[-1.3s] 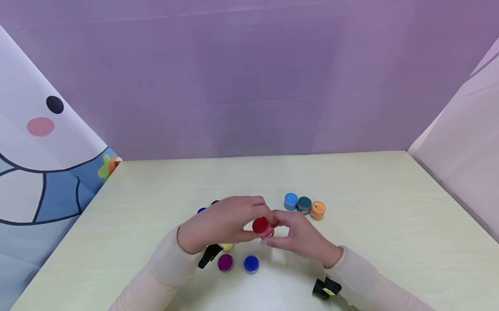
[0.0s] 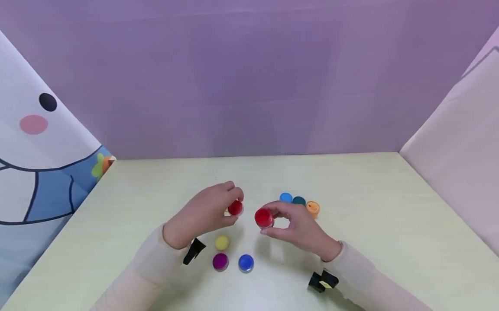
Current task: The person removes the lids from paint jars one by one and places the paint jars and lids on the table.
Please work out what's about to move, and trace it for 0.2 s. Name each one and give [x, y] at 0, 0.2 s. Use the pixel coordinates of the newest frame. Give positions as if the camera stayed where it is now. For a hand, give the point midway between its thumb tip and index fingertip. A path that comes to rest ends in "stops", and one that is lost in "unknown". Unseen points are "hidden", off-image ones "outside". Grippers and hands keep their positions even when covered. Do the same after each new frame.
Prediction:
red jar lid: [235, 207] [230, 220]
left hand: [237, 214] [230, 225]

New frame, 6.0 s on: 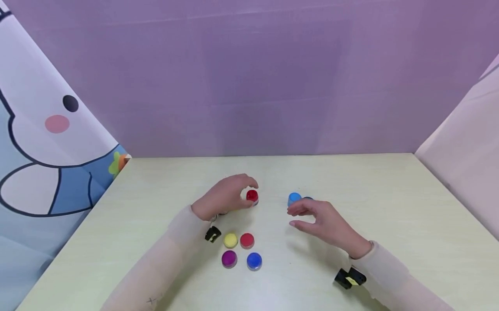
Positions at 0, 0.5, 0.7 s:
left hand: [254, 198] [259, 213] [261, 215]
right hand: [288, 219] [303, 209] [311, 204]

